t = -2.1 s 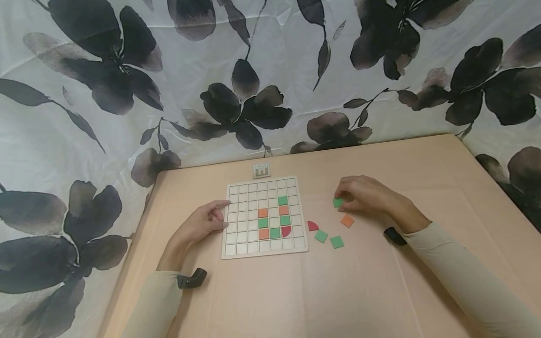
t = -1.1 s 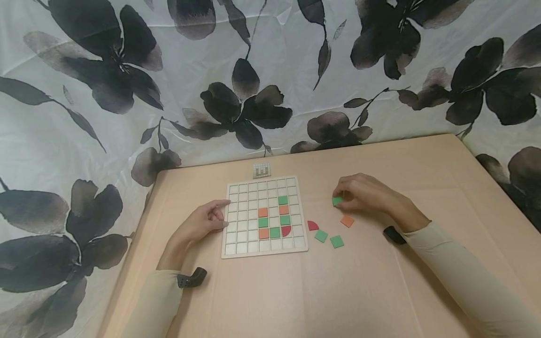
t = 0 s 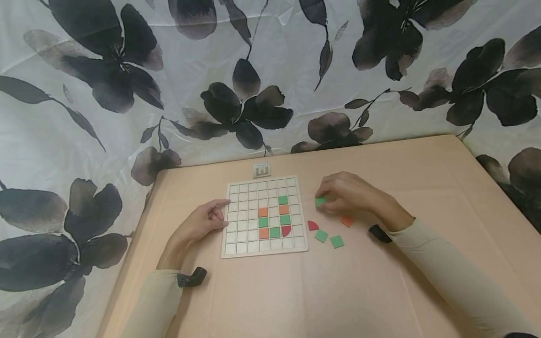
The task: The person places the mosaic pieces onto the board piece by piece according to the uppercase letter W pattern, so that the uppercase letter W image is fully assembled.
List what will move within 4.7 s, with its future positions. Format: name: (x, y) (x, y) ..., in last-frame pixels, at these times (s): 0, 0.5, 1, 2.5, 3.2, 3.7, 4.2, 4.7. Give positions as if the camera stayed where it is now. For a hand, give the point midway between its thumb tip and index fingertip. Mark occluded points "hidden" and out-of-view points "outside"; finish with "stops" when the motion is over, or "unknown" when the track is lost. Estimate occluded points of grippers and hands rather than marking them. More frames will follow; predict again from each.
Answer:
green square tile: (320, 202) (307, 205) (298, 208) (271, 215) (261, 222) (257, 225) (253, 229) (250, 234)
right hand: (320, 203) (305, 207) (296, 210) (267, 218) (256, 225) (253, 229) (250, 232) (250, 236)

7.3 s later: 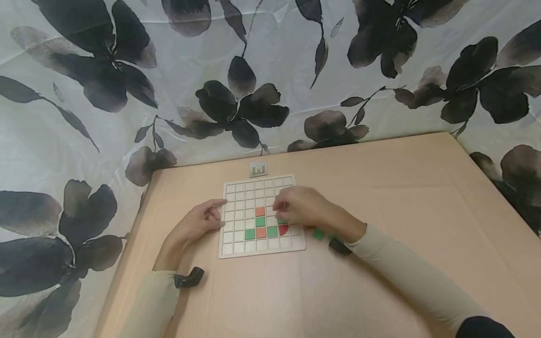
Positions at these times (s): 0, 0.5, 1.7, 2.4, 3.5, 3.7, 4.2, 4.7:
green square tile: hidden (334, 240) (334, 240) (333, 240) (334, 232) stops
right hand: (274, 215) (292, 209) (337, 219) (334, 236) (336, 233) (337, 230) (345, 220) (346, 219)

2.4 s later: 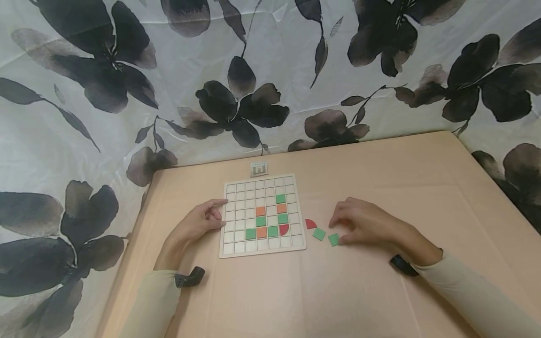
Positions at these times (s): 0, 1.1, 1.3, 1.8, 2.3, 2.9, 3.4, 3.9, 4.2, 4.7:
green square tile: (334, 239) (334, 231) stops
orange square tile: hidden hidden hidden (346, 215) (347, 216) (345, 216) (345, 214) (355, 231) (355, 231) (347, 219)
right hand: (335, 236) (337, 232) (338, 230) (346, 219) (347, 219) (348, 218) (346, 218) (347, 220) (354, 232) (350, 221)

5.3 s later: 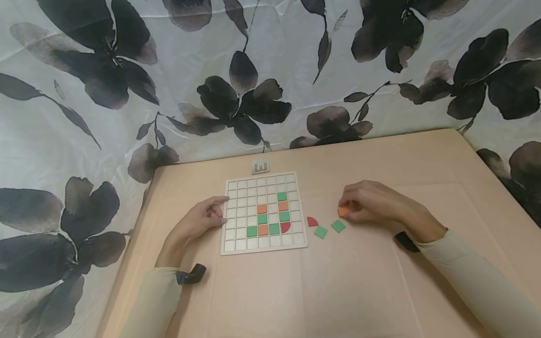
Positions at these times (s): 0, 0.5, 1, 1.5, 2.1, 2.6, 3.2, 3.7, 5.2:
orange square tile: (343, 211) (332, 208) (317, 204) (302, 202) (284, 202) (272, 202) (260, 206) (252, 207) (240, 212)
right hand: (343, 214) (331, 212) (315, 208) (299, 203) (281, 205) (268, 204) (255, 206) (248, 207) (241, 216)

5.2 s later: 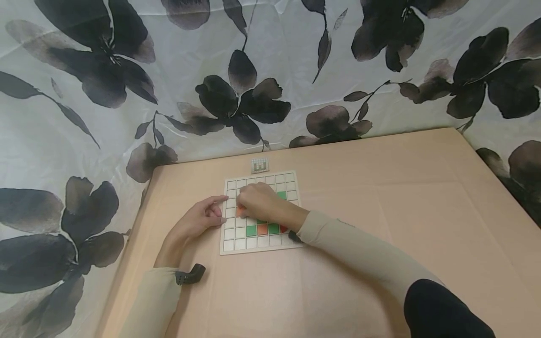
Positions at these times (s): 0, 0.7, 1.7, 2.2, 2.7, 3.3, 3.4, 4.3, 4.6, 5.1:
right hand: (240, 216) (240, 213) (273, 204) (291, 208) (304, 215) (316, 227) (317, 229) stops

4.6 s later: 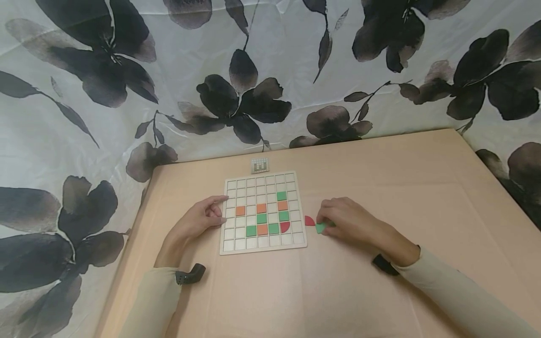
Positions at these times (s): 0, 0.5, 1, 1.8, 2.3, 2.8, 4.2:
green square tile: (321, 227) (321, 228) (322, 226) (320, 223) (315, 219) (307, 214) (264, 212)
right hand: (320, 230) (321, 230) (321, 228) (320, 226) (316, 221) (305, 216) (261, 212)

